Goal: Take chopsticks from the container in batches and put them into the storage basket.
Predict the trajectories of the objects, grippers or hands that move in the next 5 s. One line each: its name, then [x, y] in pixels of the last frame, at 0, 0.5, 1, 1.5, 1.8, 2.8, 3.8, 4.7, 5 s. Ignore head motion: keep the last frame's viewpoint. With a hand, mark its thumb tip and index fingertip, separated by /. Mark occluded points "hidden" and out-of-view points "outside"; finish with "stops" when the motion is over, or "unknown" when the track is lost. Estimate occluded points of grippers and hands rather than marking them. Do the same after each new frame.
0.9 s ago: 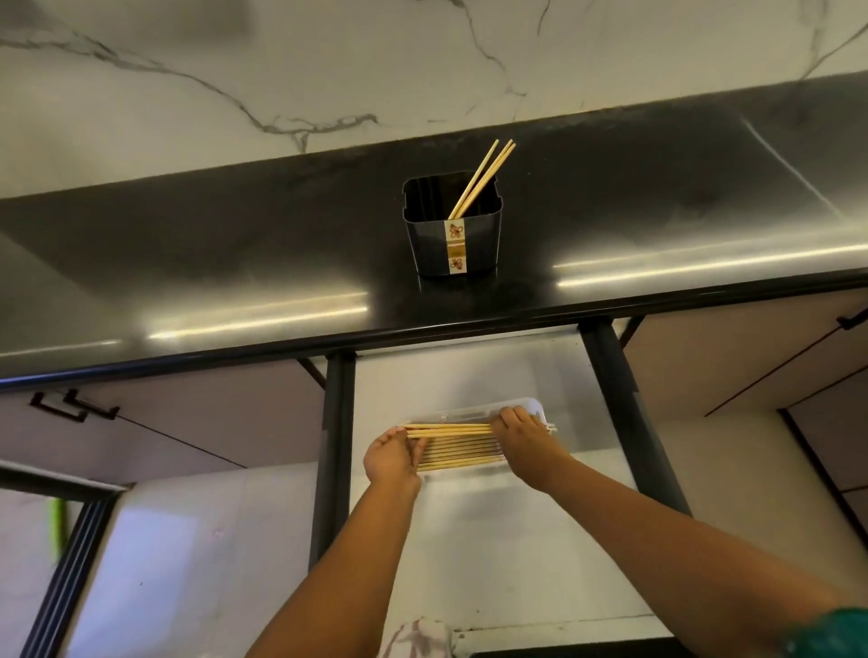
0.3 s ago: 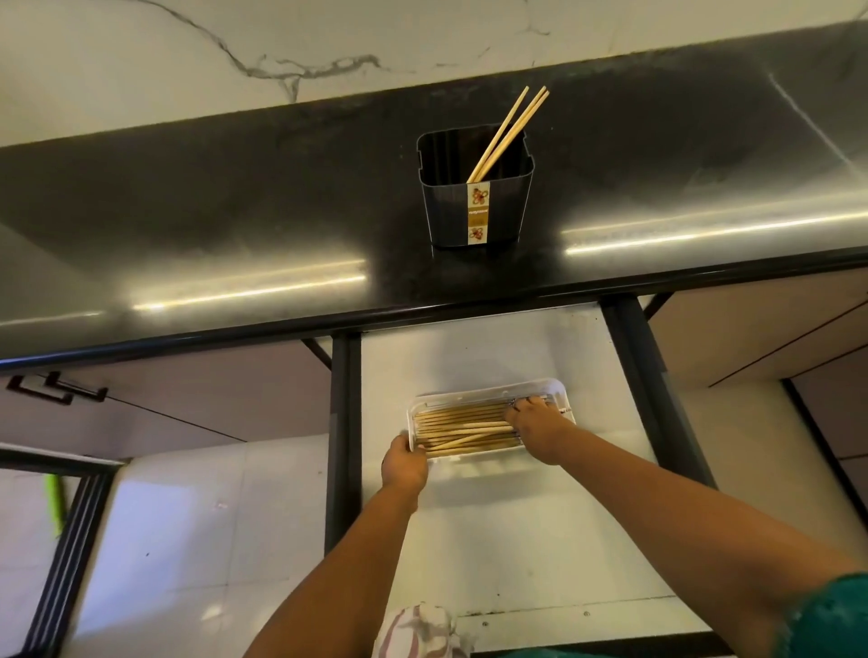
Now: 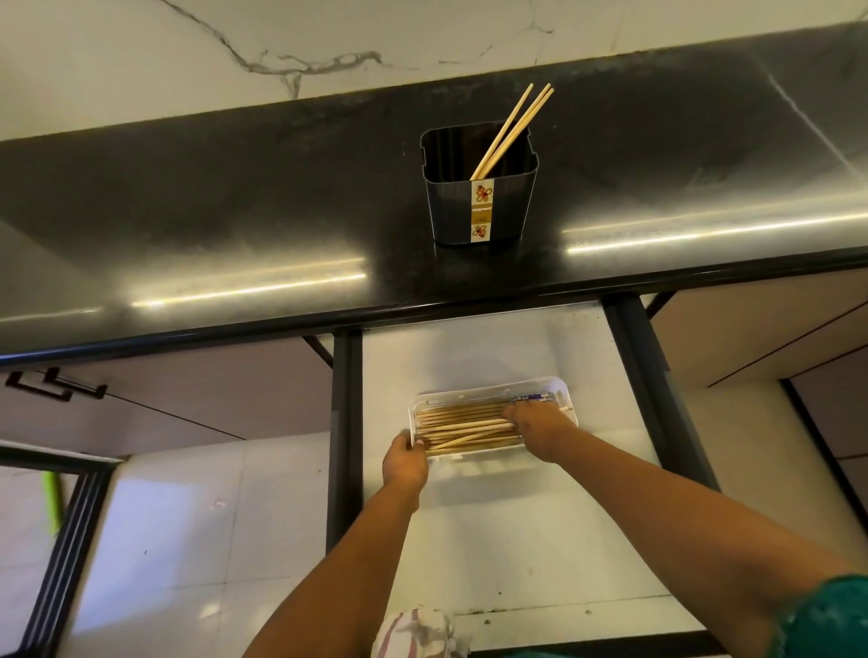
bunch of wooden chopsticks: [481, 431] [492, 413] [484, 438] [483, 441] hidden hidden hidden hidden hidden
bunch of wooden chopsticks: [500, 145] [500, 145] [500, 145] [500, 145] [500, 145] [500, 145] [574, 46] [465, 383] [466, 405]
white plastic storage basket: [490, 422] [488, 425] [488, 425] [489, 425] [490, 424] [497, 441] stops
left hand: [420, 441]/[416, 435] [420, 440]/[414, 433] [417, 440]/[413, 435] [418, 440]/[415, 434] [417, 440]/[415, 432] [444, 212]/[443, 225] [457, 177]/[439, 147] [524, 415]/[519, 408] [510, 421]/[509, 421]
right hand: [522, 423]/[509, 412] [525, 422]/[509, 398] [518, 430]/[504, 423] [523, 425]/[502, 413] [515, 426]/[494, 395] [462, 176]/[465, 171] [574, 56]/[536, 51] [575, 395]/[539, 405] [513, 450]/[518, 399]

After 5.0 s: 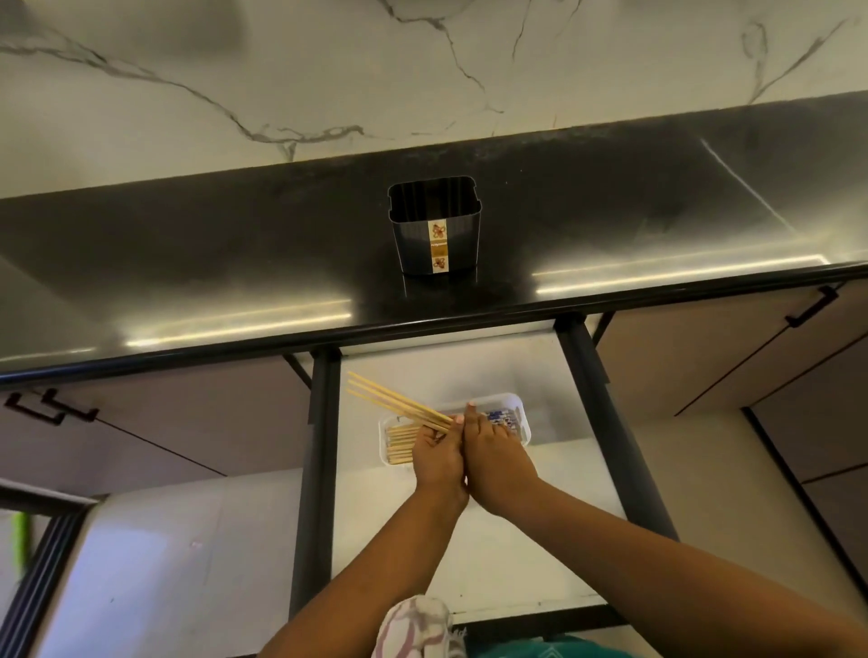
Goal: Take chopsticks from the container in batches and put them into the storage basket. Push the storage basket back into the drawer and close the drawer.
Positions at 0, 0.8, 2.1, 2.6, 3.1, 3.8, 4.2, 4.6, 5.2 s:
bunch of wooden chopsticks: [429, 414] [448, 423] hidden hidden hidden hidden hidden hidden hidden
kitchen drawer with black handle: [461, 475] [461, 475] [461, 475] [461, 475] [461, 475] [473, 552] [464, 535] [456, 421] [452, 359]
left hand: [462, 419]/[462, 421] [391, 415]/[398, 418] [390, 451]/[392, 445] [395, 452]/[395, 447] [404, 455]/[374, 440] outside/[403, 637] outside/[376, 627] [373, 542]/[372, 475] [392, 402]/[374, 370]
right hand: [467, 448]/[471, 403] [483, 418]/[483, 405] [500, 424]/[499, 400] [527, 443]/[524, 442] [544, 418]/[567, 409] outside/[554, 622] outside/[546, 598] [512, 514]/[516, 453] [505, 367]/[511, 357]

